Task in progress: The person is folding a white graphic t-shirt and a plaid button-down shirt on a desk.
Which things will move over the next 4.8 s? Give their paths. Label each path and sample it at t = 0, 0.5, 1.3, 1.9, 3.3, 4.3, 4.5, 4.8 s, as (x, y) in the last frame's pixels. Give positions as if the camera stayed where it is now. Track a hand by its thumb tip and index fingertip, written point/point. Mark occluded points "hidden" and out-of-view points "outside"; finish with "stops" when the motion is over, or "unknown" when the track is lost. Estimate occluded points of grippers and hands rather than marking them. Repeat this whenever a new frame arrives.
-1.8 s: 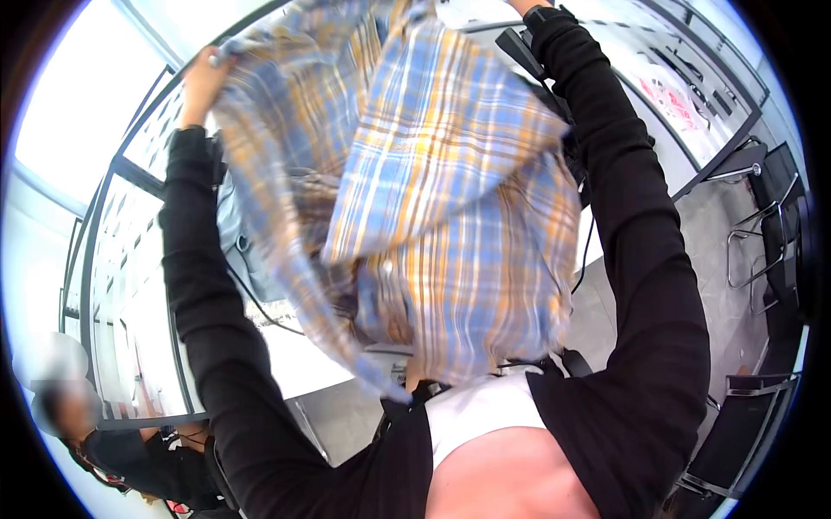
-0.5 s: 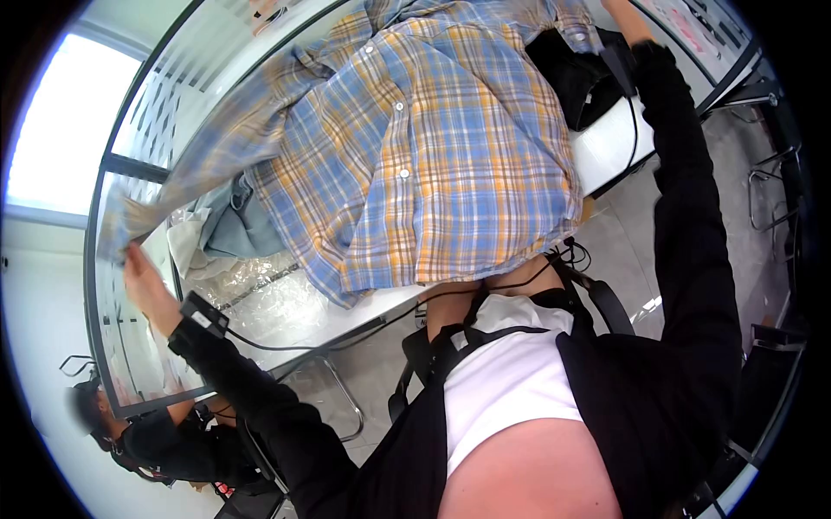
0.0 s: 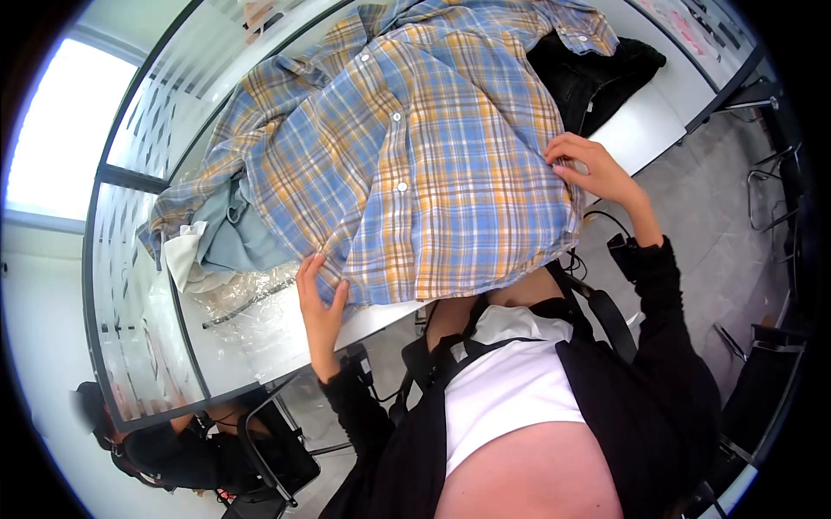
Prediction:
blue and orange plaid button-down shirt: (409, 156) (404, 151) (412, 159) (421, 198) (408, 197) (439, 176) (429, 158) (418, 152)
left hand: (338, 282)/(320, 258) (334, 270)/(322, 255) (335, 271)/(323, 254) (334, 270)/(322, 257) (290, 354)/(281, 345) (287, 368)/(290, 360) (301, 350)/(298, 330) (255, 192)/(257, 164)
right hand: (557, 165)/(552, 158) (557, 148)/(552, 150) (556, 147)/(552, 149) (553, 149)/(548, 147) (629, 168)/(631, 157) (647, 222)/(633, 211) (629, 199)/(620, 183) (576, 39)/(581, 21)

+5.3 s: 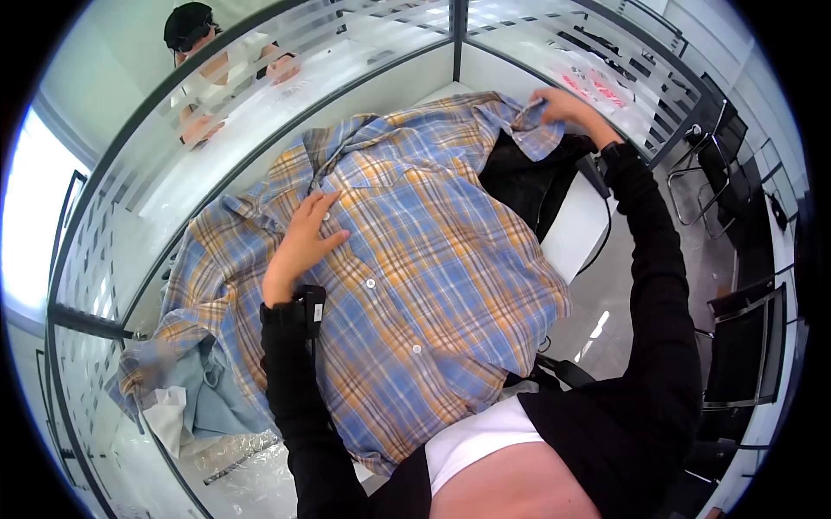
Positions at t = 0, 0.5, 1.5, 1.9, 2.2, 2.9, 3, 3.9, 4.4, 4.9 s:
blue and orange plaid button-down shirt: (390, 266) (385, 276) (364, 303) (358, 299) (354, 289) (352, 288) (352, 288) (372, 290) (362, 293) (359, 281)
left hand: (340, 230)/(335, 195) (339, 238)/(335, 201) (194, 318)/(172, 304) (172, 311)/(158, 312) (173, 309)/(160, 314) (161, 322)/(148, 322) (150, 321)/(141, 321) (315, 262)/(310, 233) (255, 225)/(248, 186) (204, 222)/(189, 226)
right hand: (543, 122)/(537, 104) (546, 45)/(573, 56) (248, 101)/(251, 101) (307, 253)/(281, 224) (325, 205)/(310, 178) (397, 131)/(388, 135) (395, 133)/(386, 137) (373, 133)/(371, 118) (394, 109)/(393, 92) (427, 153)/(437, 133)

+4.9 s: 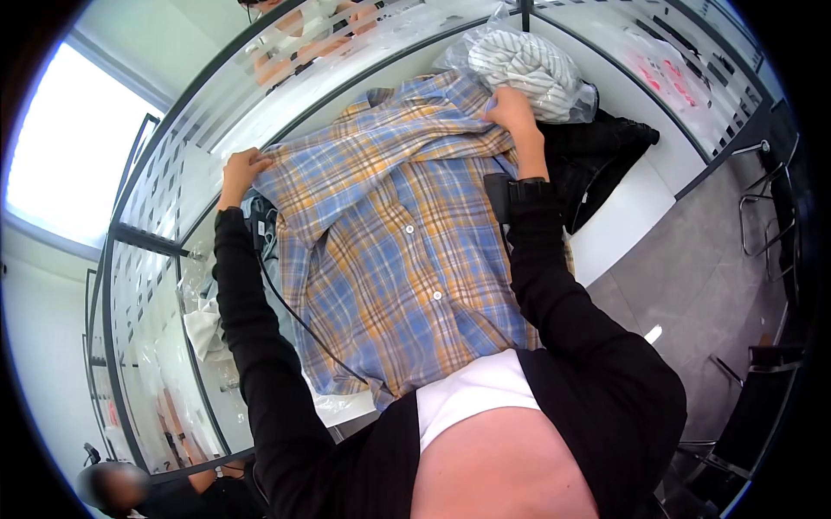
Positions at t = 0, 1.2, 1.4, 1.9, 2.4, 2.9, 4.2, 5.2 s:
blue and orange plaid button-down shirt: (403, 227) (389, 244) (403, 278) (422, 295) (437, 331) (444, 307) (437, 307) (435, 311)
left hand: (268, 160)/(255, 163) (144, 218)/(129, 200) (286, 372)/(278, 364) (293, 376)/(286, 367) (396, 400)/(384, 386) (418, 376)/(412, 365) (415, 365)/(407, 372) (368, 379)/(363, 372)
right hand: (482, 118)/(494, 100) (480, 24)/outside (547, 211)/(533, 204) (576, 224)/(570, 224) (538, 326)/(527, 301) (508, 352)/(500, 342) (501, 330)/(509, 320) (501, 324)/(504, 315)

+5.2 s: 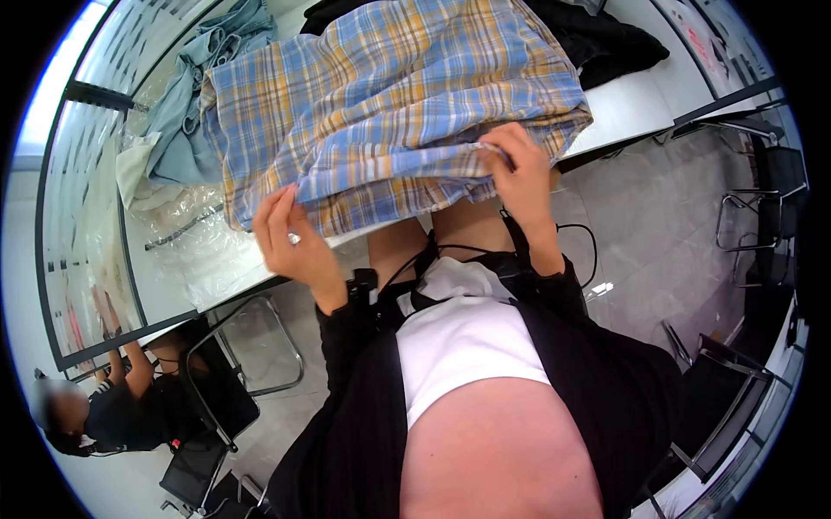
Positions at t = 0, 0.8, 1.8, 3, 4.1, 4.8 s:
blue and orange plaid button-down shirt: (396, 114) (400, 115) (401, 102) (489, 78) (440, 84) (430, 84)
left hand: (296, 201)/(291, 187) (288, 177)/(299, 183) (237, 165)/(211, 169) (436, 225)/(457, 129) (427, 99)/(436, 53) (409, 80)/(406, 46)
right hand: (476, 154)/(480, 145) (490, 128)/(483, 149) (522, 131)/(524, 120) (567, 182)/(560, 114) (478, 60)/(480, 26) (451, 81)/(441, 34)

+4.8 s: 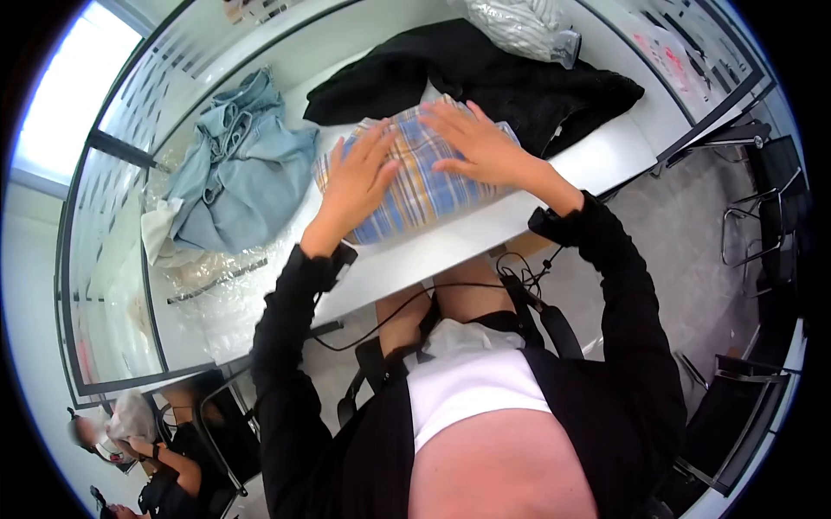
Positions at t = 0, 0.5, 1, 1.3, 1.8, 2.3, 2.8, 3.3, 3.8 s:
blue and orange plaid button-down shirt: (415, 171) (417, 179) (415, 176) (414, 185) (418, 170) (385, 177) (374, 173) (363, 200) hidden
left hand: (398, 167)/(395, 134) (398, 170)/(391, 130) (398, 189)/(392, 152) (387, 156)/(375, 115) (420, 238)/(423, 170) (374, 249)/(379, 182) (378, 231)/(379, 178) (271, 198)/(282, 155) (59, 223)/(60, 209)
right hand: (435, 164)/(425, 119) (420, 172)/(404, 122) (423, 190)/(407, 145) (407, 158)/(386, 98) (445, 180)/(420, 145) (518, 53)/(512, 29) (456, 140)/(442, 134) (472, 195)/(466, 186) (477, 211)/(470, 198)

